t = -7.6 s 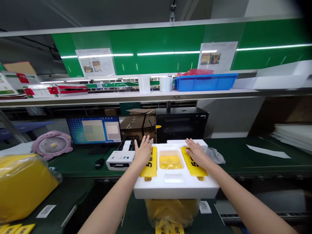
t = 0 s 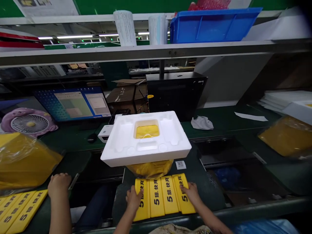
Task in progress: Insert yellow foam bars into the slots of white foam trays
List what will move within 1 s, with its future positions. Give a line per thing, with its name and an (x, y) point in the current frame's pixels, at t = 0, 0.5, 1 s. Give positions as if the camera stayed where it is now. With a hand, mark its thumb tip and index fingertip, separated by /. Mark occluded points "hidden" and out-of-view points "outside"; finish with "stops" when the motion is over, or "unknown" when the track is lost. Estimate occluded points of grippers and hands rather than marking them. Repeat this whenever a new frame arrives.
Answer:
pair of yellow foam bars: hidden (135, 192) (65, 167)
pair of yellow foam bars: (184, 193) (189, 187) hidden
right hand: (181, 185)/(184, 185) (186, 186)/(185, 176) unknown

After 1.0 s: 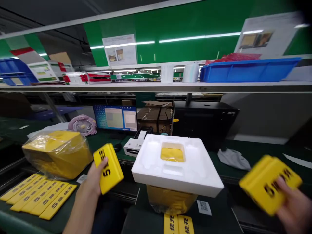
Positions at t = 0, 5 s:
pair of yellow foam bars: (108, 168) outside
left hand: (112, 161)/(109, 159) (182, 224)/(175, 212)

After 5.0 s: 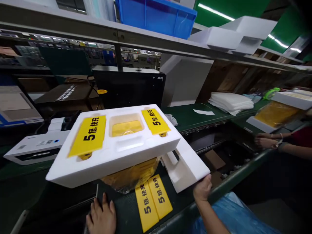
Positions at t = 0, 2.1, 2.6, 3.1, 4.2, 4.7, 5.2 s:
white foam tray: hidden hidden (129, 155) (82, 121) (38, 143) (53, 142) (52, 149)
pair of yellow foam bars: hidden (88, 230) (88, 230) (88, 230) (88, 230) (88, 230) (108, 219)

